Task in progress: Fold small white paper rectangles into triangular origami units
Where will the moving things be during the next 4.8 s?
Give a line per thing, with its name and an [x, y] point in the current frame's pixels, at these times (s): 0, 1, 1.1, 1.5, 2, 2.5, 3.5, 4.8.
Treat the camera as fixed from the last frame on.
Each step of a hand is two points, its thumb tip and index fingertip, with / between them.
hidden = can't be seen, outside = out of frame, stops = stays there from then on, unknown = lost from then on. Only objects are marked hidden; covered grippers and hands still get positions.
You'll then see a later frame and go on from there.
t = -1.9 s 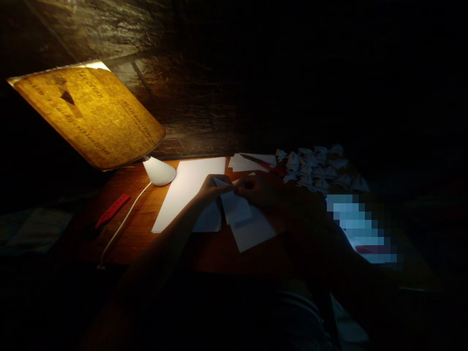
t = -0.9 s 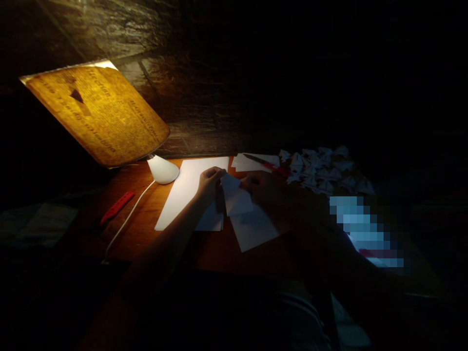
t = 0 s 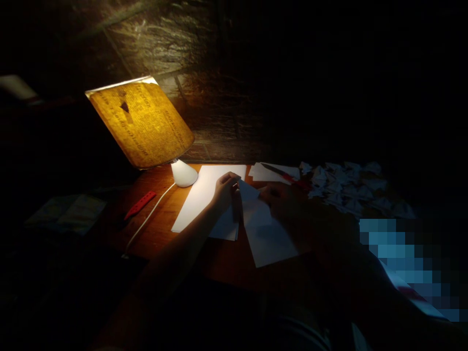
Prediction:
left hand: [242, 176]/[234, 181] [239, 178]/[233, 182] [239, 178]/[233, 182] [239, 177]/[234, 181] [246, 179]/[238, 186] [245, 179]/[238, 186] [243, 179]/[237, 185] [252, 185]/[245, 189]

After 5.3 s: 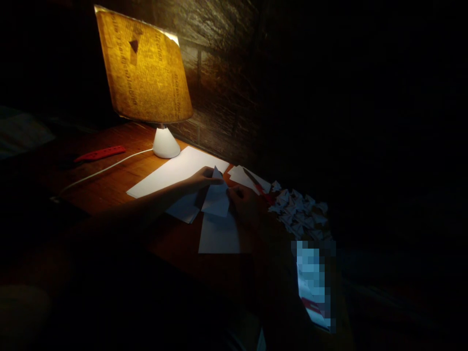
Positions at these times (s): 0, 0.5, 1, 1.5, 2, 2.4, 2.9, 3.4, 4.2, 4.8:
left hand: [227, 184]/[219, 184] [226, 185]/[218, 184] [227, 184]/[218, 184] [226, 184]/[219, 185] [226, 182]/[217, 183] [223, 175]/[214, 177] [223, 174]/[214, 175] [220, 168]/[210, 171] [220, 169]/[210, 171] [227, 180]/[223, 180]

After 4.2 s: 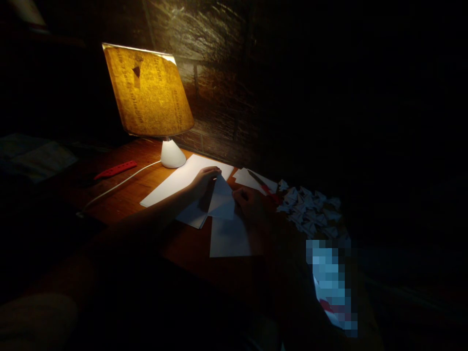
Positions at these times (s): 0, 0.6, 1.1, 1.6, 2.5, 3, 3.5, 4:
small white paper rectangle with folded corners: [222, 199] [224, 196] [226, 197] [226, 200] [226, 200] [228, 203] [233, 211] [231, 212]
left hand: [224, 174]/[215, 176] [231, 184]/[228, 184] [226, 173]/[234, 175] [226, 179]/[229, 181] [231, 187]/[232, 186] [230, 181]/[239, 174] [232, 190]/[240, 183] [236, 202]/[238, 191]

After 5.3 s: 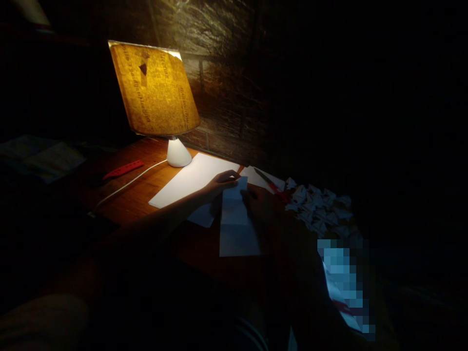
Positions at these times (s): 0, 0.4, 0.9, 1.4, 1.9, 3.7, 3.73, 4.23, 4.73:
small white paper rectangle with folded corners: [235, 203] [235, 207] [236, 208] [236, 202] [236, 205] [241, 202] [241, 202] [240, 200] [244, 198]
left hand: [239, 183]/[239, 181] [239, 199]/[245, 184] [243, 196]/[242, 187] [242, 183]/[240, 182] [243, 187]/[239, 183] [244, 189]/[243, 191] [244, 189]/[243, 191] [244, 186]/[241, 190] [244, 190]/[232, 197]
right hand: [239, 191]/[240, 199] [238, 192]/[240, 202] [236, 194]/[241, 200] [235, 195]/[236, 197] [235, 192]/[239, 200] [245, 186]/[243, 195] [246, 185]/[244, 195] [242, 190]/[246, 196] [246, 185]/[250, 195]

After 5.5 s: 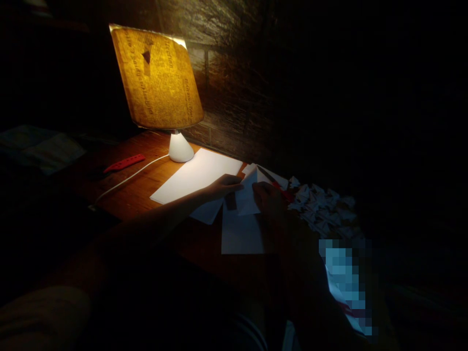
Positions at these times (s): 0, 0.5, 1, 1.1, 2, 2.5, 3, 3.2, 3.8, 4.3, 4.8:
small white paper rectangle with folded corners: [247, 194] [245, 195] [246, 198] [246, 198] [241, 205] [236, 205] [236, 206] [237, 207] [236, 207] [238, 203] [239, 201]
left hand: [248, 188]/[234, 191] [247, 189]/[238, 193] [246, 191]/[239, 194] [246, 189]/[235, 193] [245, 179]/[235, 188] [246, 174]/[233, 185] [248, 176]/[231, 185] [249, 178]/[232, 186] stops
right hand: [251, 183]/[257, 193] [251, 182]/[259, 194] [246, 184]/[253, 196] [247, 184]/[256, 196] [243, 190]/[250, 200] [234, 191]/[245, 202] [233, 191]/[247, 202] [234, 190]/[248, 201] [234, 189]/[248, 202] [239, 187]/[250, 200] [241, 186]/[251, 199]

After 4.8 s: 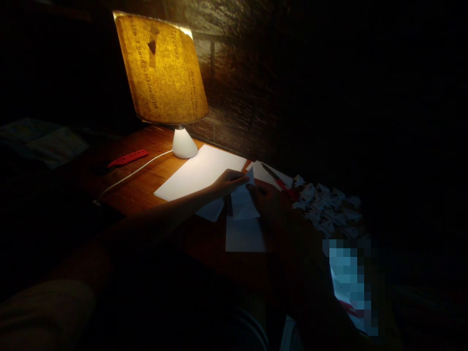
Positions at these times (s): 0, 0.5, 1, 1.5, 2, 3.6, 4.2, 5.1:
small white paper rectangle with folded corners: [244, 199] [240, 203] [237, 211] [236, 212] [237, 210] [252, 192] [251, 191] [240, 210]
left hand: [255, 178]/[237, 186] [254, 184]/[241, 191] [254, 197]/[241, 201] [254, 198]/[234, 197] [256, 195]/[239, 197] [252, 180]/[237, 185] [244, 181]/[236, 184] [252, 192]/[240, 191]
right hand: [247, 183]/[256, 197] [246, 186]/[254, 196] [248, 186]/[255, 195] [251, 182]/[258, 195] [248, 183]/[254, 195] [257, 176]/[262, 192] [256, 176]/[261, 193] [247, 184]/[251, 192]

